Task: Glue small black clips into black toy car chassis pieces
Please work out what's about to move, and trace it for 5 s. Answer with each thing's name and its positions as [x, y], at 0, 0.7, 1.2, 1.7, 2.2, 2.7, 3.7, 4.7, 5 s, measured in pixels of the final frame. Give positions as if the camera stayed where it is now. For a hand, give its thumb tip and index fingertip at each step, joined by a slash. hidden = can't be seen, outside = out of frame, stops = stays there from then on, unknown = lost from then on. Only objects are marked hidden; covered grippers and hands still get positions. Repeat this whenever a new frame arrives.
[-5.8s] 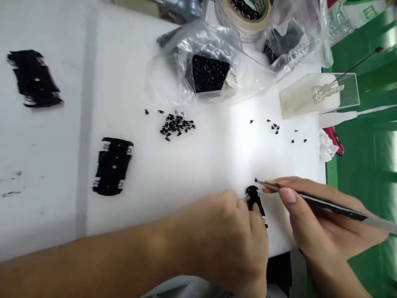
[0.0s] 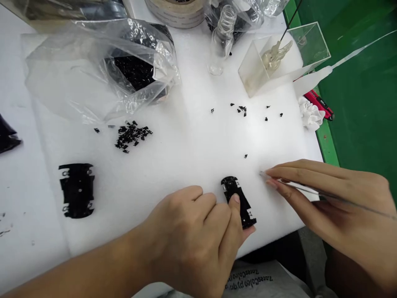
metal tweezers: [326, 195] [310, 196] [309, 191] [310, 193] [313, 190] [324, 171] [310, 210] [269, 221] [283, 211]
small black clip: [246, 156] [246, 156] [246, 156] [246, 156] [246, 156] [246, 156] [236, 172] [226, 180] [230, 181]
left hand: [247, 222]/[240, 202] [244, 221]/[241, 204] [243, 219]/[241, 204] [242, 216]/[241, 203] [240, 215]/[241, 203] [238, 216]/[240, 204] [240, 219]/[235, 214] [232, 228]/[225, 241] [239, 217]/[235, 213]
right hand: [288, 193]/[297, 179] [281, 164]/[278, 151] [266, 167]/[268, 155] [269, 166]/[270, 154] [267, 162]/[268, 153] [269, 151]/[270, 144] [256, 182]/[254, 175] [242, 200]/[231, 194] [248, 189]/[240, 187]

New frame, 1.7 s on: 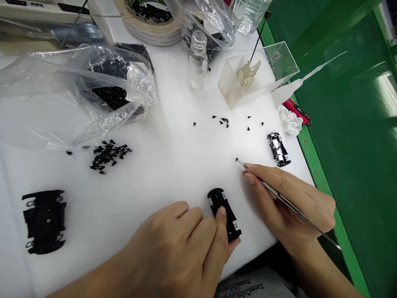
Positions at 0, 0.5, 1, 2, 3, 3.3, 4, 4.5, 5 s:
metal tweezers: [289, 204] [291, 201] [300, 182] [288, 224] [252, 238] [264, 227] [264, 228] [260, 226] [256, 231]
small black clip: [236, 159] [236, 159] [236, 159] [221, 186] [211, 195] [215, 195] hidden hidden hidden
left hand: [230, 231]/[227, 218] [228, 231]/[228, 218] [226, 232]/[227, 219] [229, 235]/[223, 230] [221, 245]/[213, 262] [227, 234]/[223, 229] [226, 235]/[218, 231] [219, 232]/[221, 225] [221, 238]/[213, 243]
right hand: [252, 177]/[250, 168] [250, 174]/[247, 167] [251, 163]/[251, 157] [240, 196]/[236, 191] [227, 216]/[214, 212] [233, 204]/[224, 203] [239, 216]/[224, 212] [237, 214]/[218, 206] [241, 219]/[217, 210]

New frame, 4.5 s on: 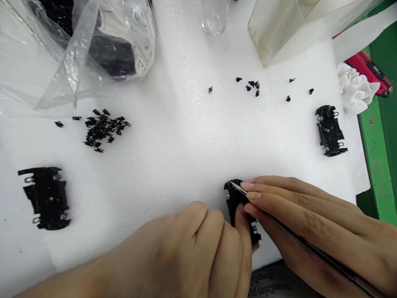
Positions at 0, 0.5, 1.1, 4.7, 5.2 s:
metal tweezers: [307, 244] [300, 250] [306, 249] [396, 110] outside
left hand: [236, 228]/[238, 221] [238, 236]/[228, 238] [238, 246]/[234, 237] unknown
right hand: [264, 214]/[241, 205] [271, 222]/[238, 209] [272, 217]/[237, 207] [308, 106]/[310, 90] [311, 100]/[312, 86]

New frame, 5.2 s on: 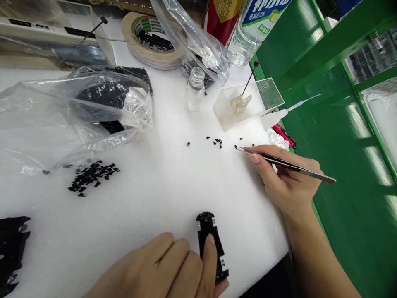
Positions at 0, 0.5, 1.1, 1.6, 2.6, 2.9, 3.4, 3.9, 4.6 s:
metal tweezers: [287, 165] [291, 174] [273, 219] [268, 218] [268, 224] stops
small black clip: [236, 147] [238, 150] [210, 220] [210, 220] hidden hidden hidden hidden hidden
right hand: [251, 156]/[249, 150] [256, 162]/[255, 155] [229, 215]/[228, 215] [228, 216]/[227, 217] [228, 220]/[225, 217] [226, 222]/[221, 219] [230, 222]/[226, 222] [228, 220]/[224, 219] [228, 223]/[224, 218]

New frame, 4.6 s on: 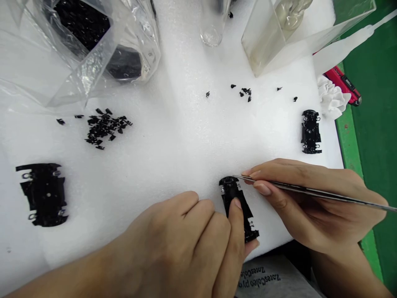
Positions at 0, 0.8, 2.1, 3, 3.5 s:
metal tweezers: [318, 193] [321, 205] [314, 197] [315, 190] hidden
left hand: [240, 227]/[243, 204] [240, 231]/[245, 206] [236, 230]/[244, 208] [245, 231]/[243, 206] [250, 238]/[251, 213]
right hand: [255, 187]/[253, 179] [261, 191]/[257, 190] [262, 186]/[253, 184] [259, 180]/[255, 181] [290, 137]/[279, 142]

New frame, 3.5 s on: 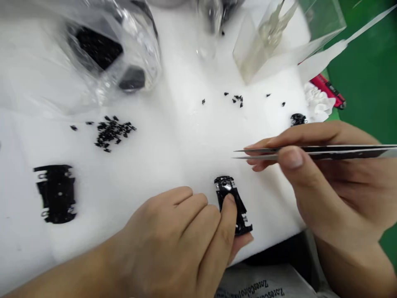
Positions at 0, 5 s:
metal tweezers: [319, 152] [186, 111]
right hand: [267, 138]/[260, 143] [284, 147]/[294, 151]

